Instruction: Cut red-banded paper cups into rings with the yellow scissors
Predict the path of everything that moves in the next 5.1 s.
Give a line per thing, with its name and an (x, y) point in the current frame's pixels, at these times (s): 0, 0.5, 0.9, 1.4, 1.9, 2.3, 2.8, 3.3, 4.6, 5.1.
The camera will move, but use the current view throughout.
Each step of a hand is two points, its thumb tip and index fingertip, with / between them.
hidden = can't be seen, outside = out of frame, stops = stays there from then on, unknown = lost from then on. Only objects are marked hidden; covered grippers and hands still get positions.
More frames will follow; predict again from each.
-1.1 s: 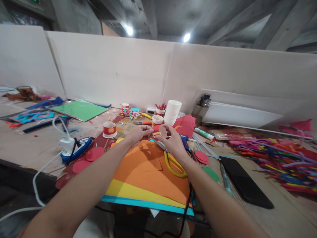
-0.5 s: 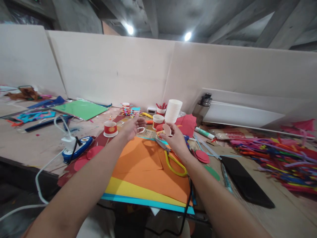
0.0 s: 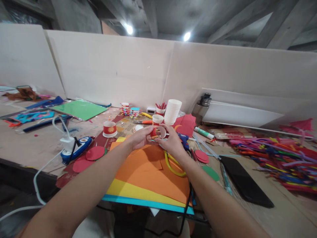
left hand: (155, 126)/(161, 128) (153, 122)/(160, 126) (158, 129)/(155, 132) (156, 128)/(154, 133) (162, 147)/(163, 129) (160, 139)/(159, 126) (161, 140)/(159, 126) (161, 139)/(159, 127) (160, 137)/(159, 127) (158, 137)/(157, 136)
right hand: (155, 138)/(159, 125) (155, 136)/(158, 125) (156, 133)/(160, 127) (163, 127)/(163, 132) (162, 132)/(164, 134) (166, 127)/(164, 132) (163, 127)/(161, 132) (163, 127)/(161, 133) (162, 129)/(161, 133) (164, 129)/(166, 128)

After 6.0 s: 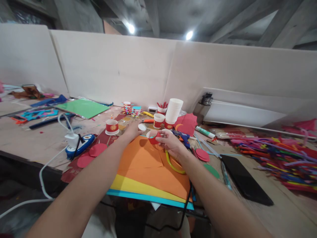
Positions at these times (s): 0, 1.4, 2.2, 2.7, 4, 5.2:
red paper cup ring: (154, 137) (154, 140) (154, 139) (155, 139) (149, 125) (146, 117)
white paper cup base: (142, 128) (154, 136) (154, 136) (155, 135) (151, 142) (151, 142)
left hand: (144, 132)/(145, 123) (153, 148)/(154, 138) (153, 147)/(156, 138) (153, 147)/(156, 138) (150, 128)/(146, 128) (145, 118)/(142, 119)

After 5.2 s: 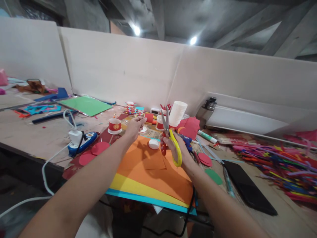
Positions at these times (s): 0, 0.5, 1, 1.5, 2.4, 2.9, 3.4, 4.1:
red paper cup ring: (150, 118) (149, 120) (152, 125) (152, 126) (154, 127) (157, 125) (151, 122) (152, 119)
left hand: (149, 119)/(145, 120) (145, 117)/(142, 119) (149, 119)/(146, 121) (149, 119)/(146, 121) (154, 120)/(151, 124) (159, 126)/(155, 128) (150, 121)/(147, 123) (154, 120)/(150, 122)

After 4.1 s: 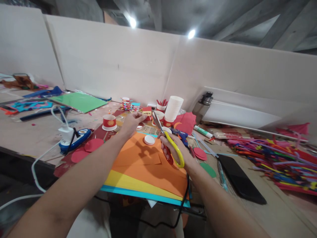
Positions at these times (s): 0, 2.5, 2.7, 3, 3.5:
red paper cup ring: (147, 114) (151, 121) (151, 121) (151, 121) (148, 118)
left hand: (149, 115)/(146, 118) (153, 120)/(147, 123) (153, 123)/(147, 125) (155, 123)/(149, 124) (152, 118)/(144, 119)

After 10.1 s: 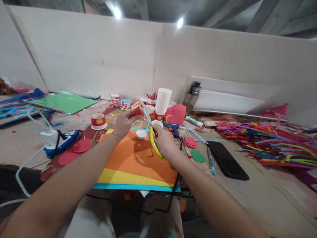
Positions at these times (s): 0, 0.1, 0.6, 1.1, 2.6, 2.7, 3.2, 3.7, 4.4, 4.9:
left hand: (142, 116)/(141, 112) (142, 115)/(140, 112) (142, 116)/(139, 110) (140, 113)/(137, 110) (139, 111)/(136, 109) (139, 111)/(136, 108) (141, 114)/(139, 112) (142, 117)/(140, 112) (139, 113)/(138, 111) (138, 113)/(136, 114)

